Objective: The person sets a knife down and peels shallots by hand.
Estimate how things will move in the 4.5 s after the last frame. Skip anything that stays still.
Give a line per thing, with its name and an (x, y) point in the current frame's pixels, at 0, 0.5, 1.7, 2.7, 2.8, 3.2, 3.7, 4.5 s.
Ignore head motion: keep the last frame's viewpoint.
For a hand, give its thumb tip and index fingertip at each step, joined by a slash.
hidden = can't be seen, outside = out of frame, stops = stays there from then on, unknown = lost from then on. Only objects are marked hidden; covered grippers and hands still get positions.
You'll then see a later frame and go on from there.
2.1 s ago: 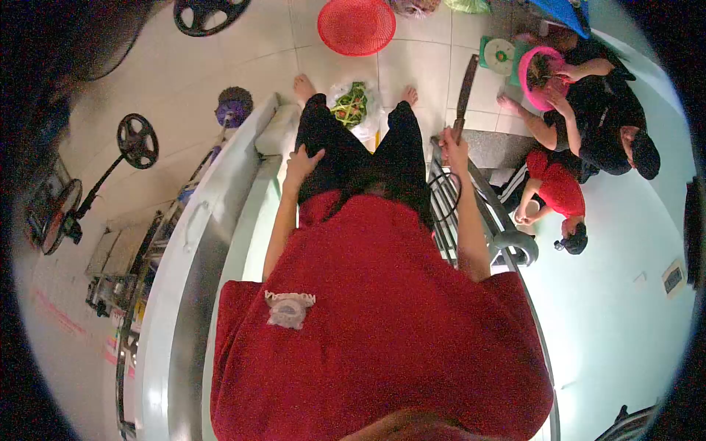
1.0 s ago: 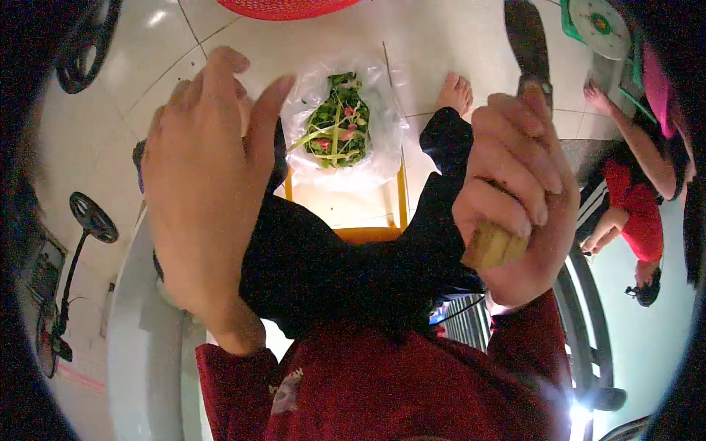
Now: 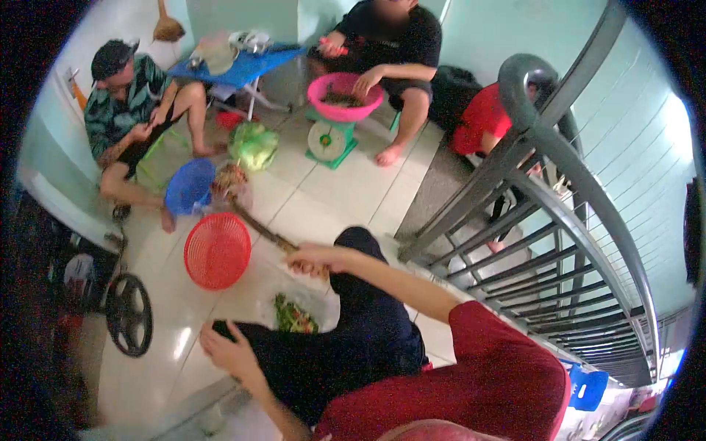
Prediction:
large knife with wooden handle: (272, 237) (287, 235) (289, 241) (281, 244) (267, 242) (256, 242) (299, 256) (306, 259)
reddish shallot: hidden hidden hidden hidden hidden hidden (195, 352) (298, 347)
left hand: (227, 323)/(209, 323) (96, 376)/(85, 389) (254, 350)/(252, 366) (355, 335)/(348, 341) (361, 350)/(352, 356) (279, 350)/(277, 352) (200, 347)/(195, 344) (302, 344)/(297, 345)
right hand: (284, 262)/(296, 271) (284, 260)/(295, 266) (286, 266)/(295, 272) (273, 266)/(284, 272) (265, 269)/(276, 276) (257, 261)/(264, 267) (289, 249)/(296, 253) (297, 251)/(304, 257)

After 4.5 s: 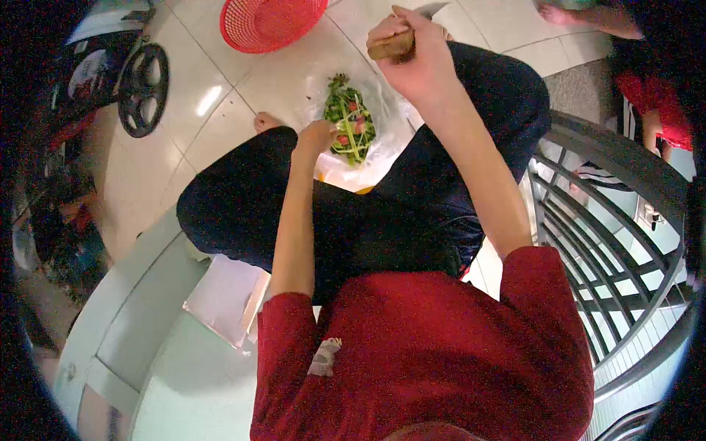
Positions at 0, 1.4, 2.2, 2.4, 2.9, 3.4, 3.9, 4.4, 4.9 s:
large knife with wooden handle: (410, 28) (381, 36) (394, 31) outside outside (258, 7) (223, 45) (232, 71) (307, 205)
reddish shallot: (332, 132) hidden (297, 106) (239, 34) (162, 50) (161, 54) (195, 69) (181, 106) (248, 193)
left hand: (338, 130)/(330, 129) (340, 137)/(332, 134) (301, 98)/(305, 91) (224, 39)/(249, 25) (144, 54)/(168, 37) (145, 66)/(165, 51) (172, 66)/(187, 54) (182, 92)/(184, 84) (257, 214)/(241, 192)
right hand: (399, 8)/(408, 23) (373, 6)/(378, 15) (373, 33)/(379, 44) (363, 26)/(362, 34) (294, 13)/(309, 41) (298, 38)/(306, 80) (285, 78)/(316, 80) (310, 120)/(339, 111) (392, 267)/(406, 246)

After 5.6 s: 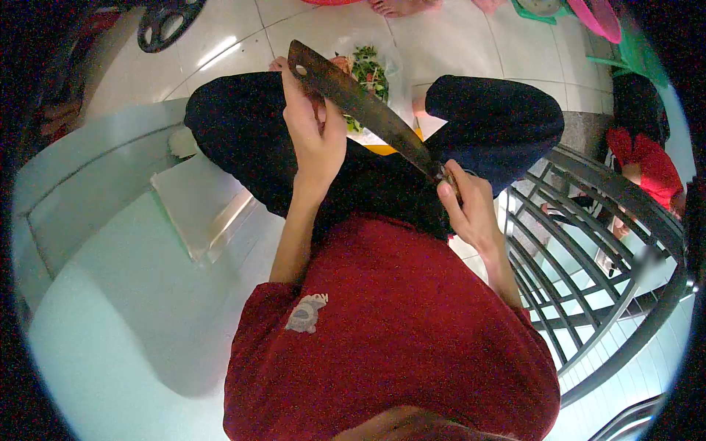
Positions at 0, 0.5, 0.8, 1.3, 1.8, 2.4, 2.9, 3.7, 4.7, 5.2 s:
large knife with wooden handle: (370, 112) (370, 109) (364, 108) (363, 117) (337, 120) (340, 127) (334, 125) (411, 84) (360, 80) (311, 80)
reddish shallot: (338, 68) (356, 81) (352, 83) (350, 87) (345, 96) (317, 84) (323, 90) (304, 45) (323, 33) (288, 51)
left hand: (333, 88)/(313, 58) (349, 103)/(331, 72) (344, 105)/(328, 72) (343, 110)/(326, 76) (346, 127)/(349, 104) (318, 112)/(289, 76) (321, 125)/(298, 91) (302, 47)/(298, 52) (315, 58)/(301, 32) (277, 83)/(259, 49)
right hand: (438, 187)/(444, 172) (436, 185)/(444, 166) (434, 183)/(442, 165) (434, 193)/(442, 172) (416, 187)/(426, 162) (419, 194)/(428, 170) (419, 197)/(429, 168) (445, 142)/(425, 187) (427, 166)/(434, 150) (390, 159)/(398, 142)

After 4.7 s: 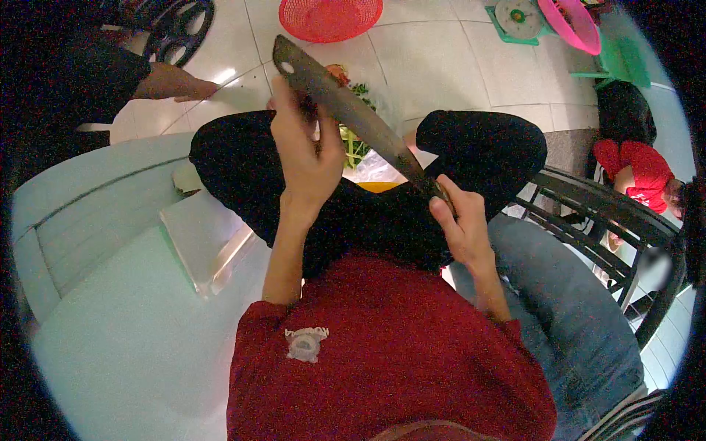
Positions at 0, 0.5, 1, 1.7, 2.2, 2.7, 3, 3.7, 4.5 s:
large knife with wooden handle: (362, 121) (318, 121) (285, 152) (277, 145) (293, 142) (273, 154) (328, 134) (387, 114) (381, 120)
reddish shallot: (332, 77) (301, 94) (294, 106) (275, 141) (277, 137) (276, 154) (271, 125) (328, 117) (331, 123)
left hand: (324, 101)/(313, 75) (289, 124)/(275, 89) (272, 144)/(236, 113) (267, 168)/(240, 121) (277, 171)/(261, 135) (276, 183)/(255, 157) (275, 131)/(266, 129) (328, 114)/(321, 114) (335, 124)/(332, 119)
right hand: (424, 202)/(430, 187) (392, 197)/(397, 180) (360, 219)/(371, 195) (349, 232)/(365, 204) (370, 238)/(385, 208) (364, 243)/(382, 211) (376, 209)/(371, 232) (397, 129)/(415, 120) (381, 140)/(387, 145)

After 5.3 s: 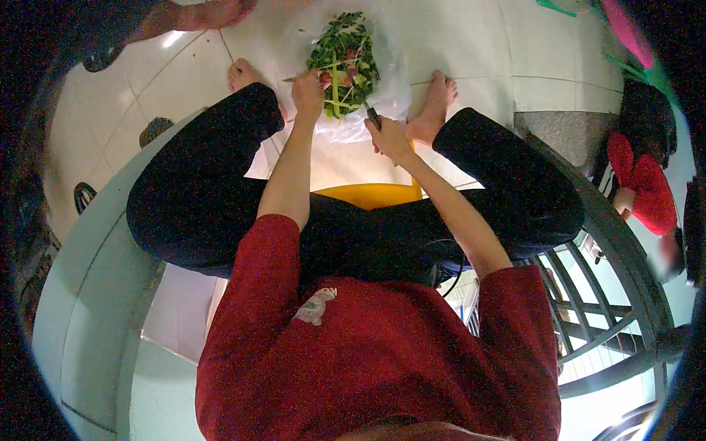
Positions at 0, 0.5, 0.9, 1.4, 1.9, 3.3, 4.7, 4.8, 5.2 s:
large knife with wooden handle: (370, 109) (369, 108) (368, 79) (372, 63) (370, 63) (369, 57) (354, 38) (354, 38) (346, 31)
reddish shallot: (323, 79) (321, 74) (334, 44) (337, 32) (336, 33) (334, 34) stops
left hand: (328, 78)/(322, 71) (322, 76)/(316, 68) (328, 52)/(326, 38) (331, 38)/(334, 26) stops
right hand: (364, 120)/(373, 133) (370, 120)/(381, 126) (369, 99)/(378, 108) (368, 94)/(373, 86) (366, 86)/(368, 95) (366, 83)/(369, 87) (358, 64)/(362, 76) (358, 63)/(361, 80) (357, 75)/(351, 57)

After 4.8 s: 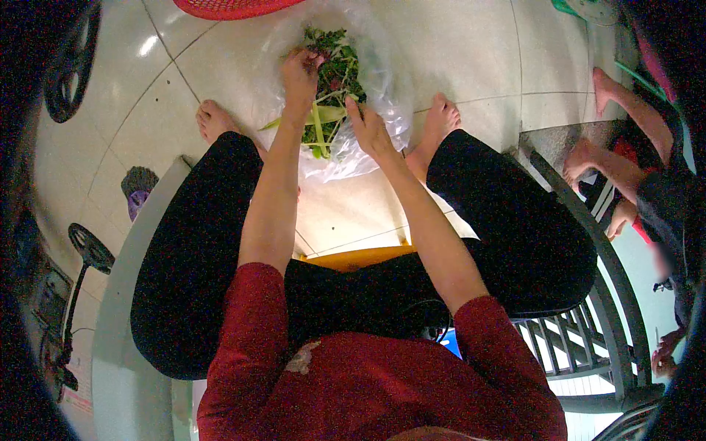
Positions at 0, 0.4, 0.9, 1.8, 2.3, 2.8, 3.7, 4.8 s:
large knife with wooden handle: (343, 87) (332, 65) (325, 67) (368, 50) (366, 83) stops
reddish shallot: (314, 60) (314, 62) (311, 69) (340, 49) hidden hidden hidden hidden
left hand: (321, 59)/(316, 56) (319, 58)/(317, 56) (311, 68)/(312, 62) (334, 57)/(336, 42) unknown
right hand: (349, 101)/(353, 114) (348, 105)/(340, 83) (337, 97)/(347, 97) (371, 88)/(381, 89) unknown

